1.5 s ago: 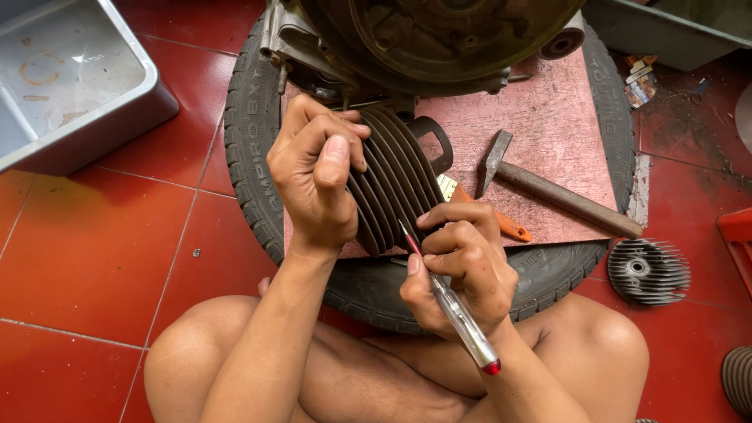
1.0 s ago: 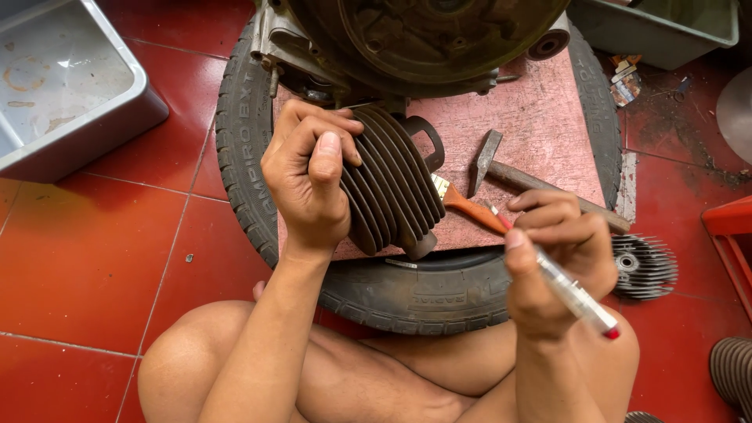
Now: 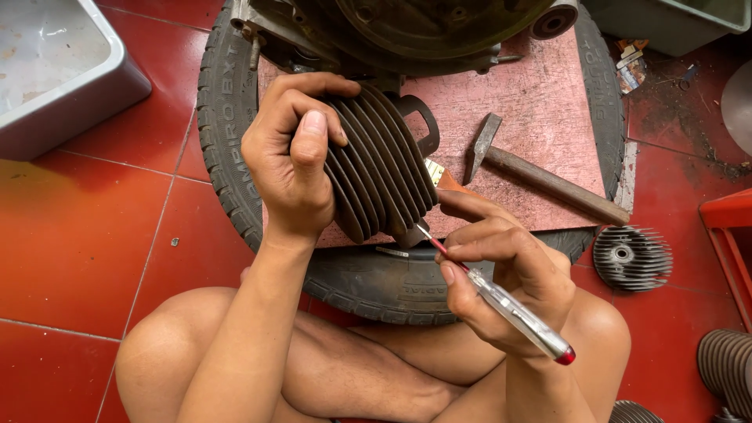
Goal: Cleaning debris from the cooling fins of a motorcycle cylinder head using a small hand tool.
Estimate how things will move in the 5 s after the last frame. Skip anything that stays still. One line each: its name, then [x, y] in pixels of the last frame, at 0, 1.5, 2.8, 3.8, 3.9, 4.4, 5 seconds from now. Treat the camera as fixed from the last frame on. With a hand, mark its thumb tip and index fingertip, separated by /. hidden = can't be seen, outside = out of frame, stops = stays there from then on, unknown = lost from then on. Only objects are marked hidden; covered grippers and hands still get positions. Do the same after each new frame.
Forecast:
dark finned engine cylinder: [371, 163] [373, 166] [374, 164] [342, 141] [332, 142] [322, 150] [316, 167]
clear and red tester screwdriver: [491, 291] [445, 296] [479, 303] [435, 237] [430, 219] [440, 201] [437, 179]
left hand: [319, 121]/[338, 145] [329, 125]/[337, 146] [330, 126]/[334, 144] [326, 128]/[305, 79] [316, 125]/[299, 85] [320, 145]/[286, 110] [332, 173]/[285, 113]
right hand: [441, 271]/[459, 262] [413, 255]/[438, 266] [435, 276]/[466, 278] [409, 234]/[420, 215] [405, 226]/[411, 194] [446, 167]/[430, 187] [431, 174]/[434, 174]

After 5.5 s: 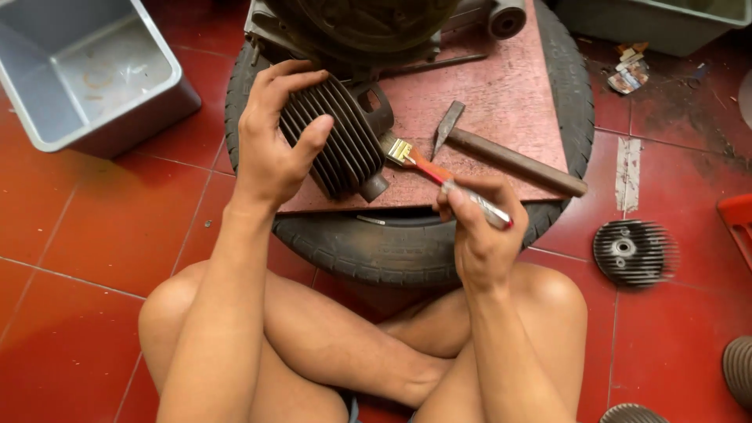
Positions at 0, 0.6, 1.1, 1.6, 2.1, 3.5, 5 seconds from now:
dark finned engine cylinder: [333, 137] [334, 144] [337, 134] [337, 138] [337, 142] [343, 141] [349, 140]
clear and red tester screwdriver: [466, 196] [432, 272] [401, 280] [395, 275] [388, 279] [411, 285] [382, 281]
left hand: [329, 122]/[322, 79] [264, 106]/[328, 88] [224, 98]/[322, 70] [237, 101]/[325, 73] [246, 112]/[324, 74] [260, 91]/[338, 74] [265, 95]/[344, 78]
right hand: [454, 197]/[461, 184] [416, 267]/[440, 262] [382, 274]/[404, 268] [377, 269]/[399, 264] [367, 273]/[389, 269] [391, 283]/[415, 280] [354, 271]/[372, 274]

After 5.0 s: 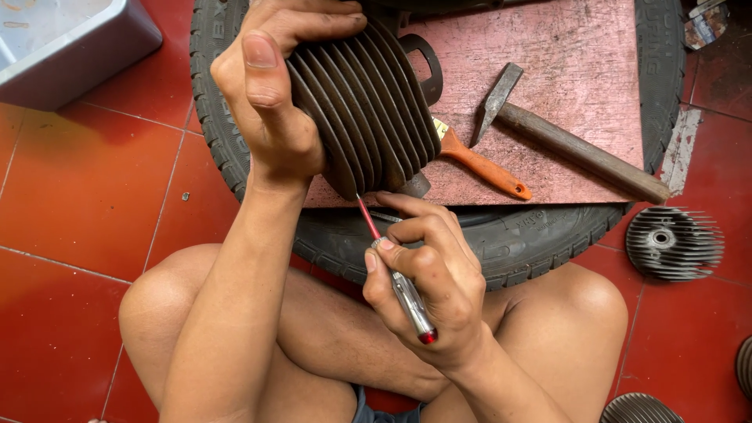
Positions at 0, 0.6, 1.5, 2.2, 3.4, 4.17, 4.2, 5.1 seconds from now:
clear and red tester screwdriver: [395, 270] [403, 270] [403, 262] [402, 273] [438, 259] [422, 241] [422, 241] [424, 253]
left hand: [261, 47]/[358, 34] [262, 42]/[362, 31] [267, 42]/[364, 33] [272, 47]/[365, 32] [270, 52]/[364, 37] [272, 54]/[366, 39] stops
right hand: [364, 258]/[384, 263] [379, 263]/[394, 263] [377, 256]/[396, 260] [378, 260]/[398, 269] [415, 257]/[445, 259] [393, 246]/[413, 242] [394, 244]/[411, 241] [395, 251]/[413, 249]

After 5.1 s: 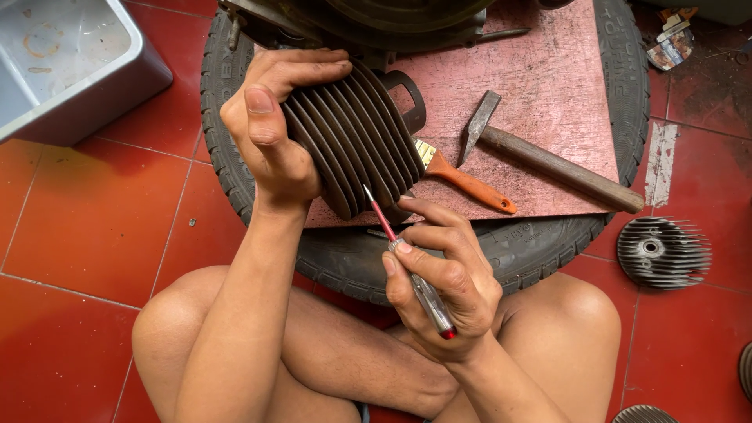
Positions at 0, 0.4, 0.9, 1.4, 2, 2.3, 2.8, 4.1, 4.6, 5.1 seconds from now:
clear and red tester screwdriver: [408, 262] [402, 243] [404, 250] [410, 263] [464, 263] [452, 253] [446, 241] [480, 200] [487, 209] [462, 194]
left hand: [263, 95]/[347, 78] [268, 99]/[350, 78] [268, 106]/[347, 82] [268, 110]/[347, 82] [267, 113]/[347, 83] [272, 108]/[347, 84] [282, 102]/[351, 83] [290, 88]/[357, 81] [289, 89]/[355, 79] [283, 90]/[355, 80]
right hand: [382, 262]/[396, 259] [373, 250]/[386, 241] [381, 248]/[394, 246] [386, 260]/[400, 257] [444, 263]/[472, 246] [428, 253]/[454, 244] [420, 242]/[445, 242] [439, 195]/[470, 182] [445, 198]/[473, 195] [422, 187]/[448, 174]

